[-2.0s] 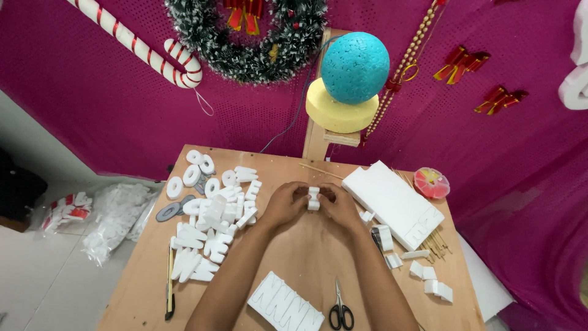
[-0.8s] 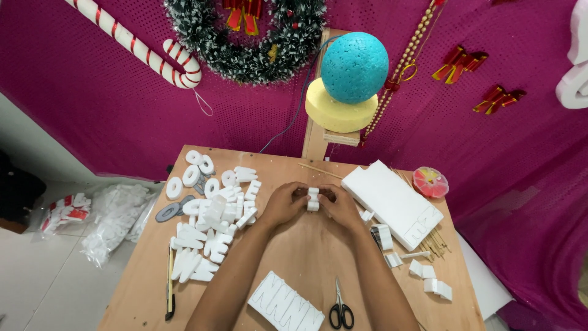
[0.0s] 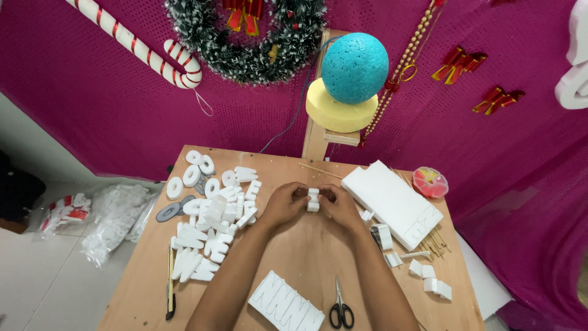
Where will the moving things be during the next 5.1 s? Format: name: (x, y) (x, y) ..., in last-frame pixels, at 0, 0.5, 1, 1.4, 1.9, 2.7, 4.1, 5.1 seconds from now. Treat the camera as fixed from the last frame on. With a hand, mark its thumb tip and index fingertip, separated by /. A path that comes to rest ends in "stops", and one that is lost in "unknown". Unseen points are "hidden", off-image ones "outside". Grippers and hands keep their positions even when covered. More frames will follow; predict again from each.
left hand: (307, 200)/(309, 187) (307, 199)/(309, 189) (305, 197)/(310, 189) (306, 196)/(310, 190) (306, 194)/(310, 191) (306, 192)/(308, 192) (306, 192)/(307, 196) (302, 186)/(306, 200)

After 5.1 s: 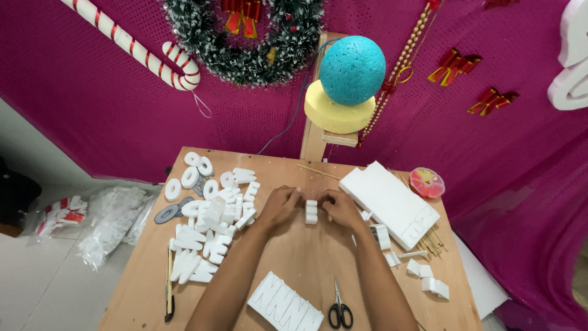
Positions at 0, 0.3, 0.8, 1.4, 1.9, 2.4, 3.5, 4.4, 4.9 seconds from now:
small white foam letter: (311, 211) (312, 212) (312, 213) (311, 215) (311, 216) (311, 217) (312, 220) (312, 221) (305, 223)
left hand: (300, 187)/(304, 201) (300, 188)/(304, 201) (301, 189)/(305, 202) (301, 190)/(305, 203) (302, 191)/(304, 204) (303, 192)/(304, 206) (304, 195)/(304, 208) stops

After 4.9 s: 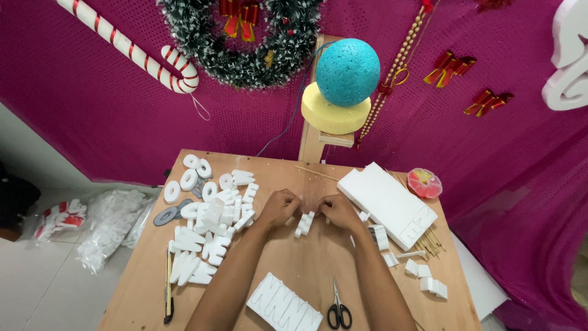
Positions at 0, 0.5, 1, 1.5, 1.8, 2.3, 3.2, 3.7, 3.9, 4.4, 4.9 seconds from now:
small white foam letter: (304, 224) (302, 228) (299, 223) (270, 220) (217, 211) (214, 217) hidden hidden hidden hidden hidden
white foam block with traced zigzag letters: (284, 305) (284, 305) (284, 305) (284, 305) (284, 305) (284, 303) (277, 238) (279, 227) (279, 221) (291, 204) (296, 201)
left hand: (302, 199)/(301, 213) (304, 199)/(302, 215) (306, 238)/(304, 211) (272, 228)/(276, 207) (222, 215)/(222, 193) (223, 209)/(220, 201) (266, 263)/(263, 228) (280, 248)/(263, 222) (282, 242)/(263, 215) (299, 219)/(276, 200) (300, 218)/(283, 196)
right hand: (322, 206)/(316, 209) (322, 211)/(315, 214) (320, 232)/(312, 219) (328, 261)/(319, 256) (305, 290)/(303, 268) outside/(278, 297) (316, 261)/(317, 243) (326, 252)/(321, 237) (326, 251)/(321, 235) (329, 240)/(327, 224) (331, 228)/(332, 212)

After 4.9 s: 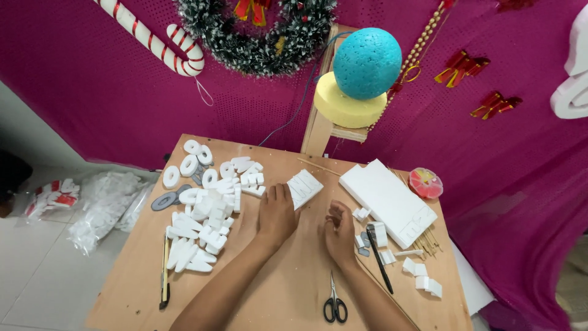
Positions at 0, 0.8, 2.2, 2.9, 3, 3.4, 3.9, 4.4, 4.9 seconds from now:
right hand: (330, 222)/(332, 206) (330, 211)/(330, 197) (321, 195)/(318, 189) (322, 197)/(318, 187) (321, 197)/(318, 188) (321, 196)/(318, 187) (320, 197)/(319, 186) (320, 187)/(320, 179) (317, 189)/(318, 178)

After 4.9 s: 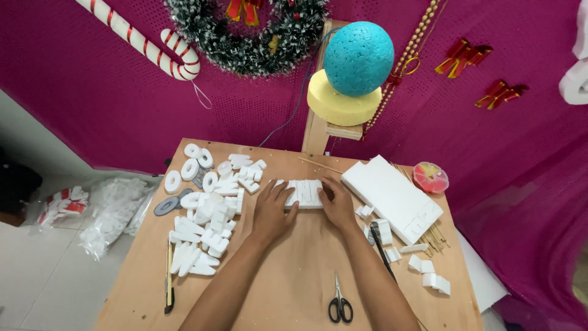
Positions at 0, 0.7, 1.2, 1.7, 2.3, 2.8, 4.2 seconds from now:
right hand: (319, 188)/(319, 177) (320, 188)/(318, 178) (320, 189)/(318, 178) (320, 190)/(319, 179) (320, 191)/(318, 179) (320, 191)/(318, 181) (330, 183)/(321, 179)

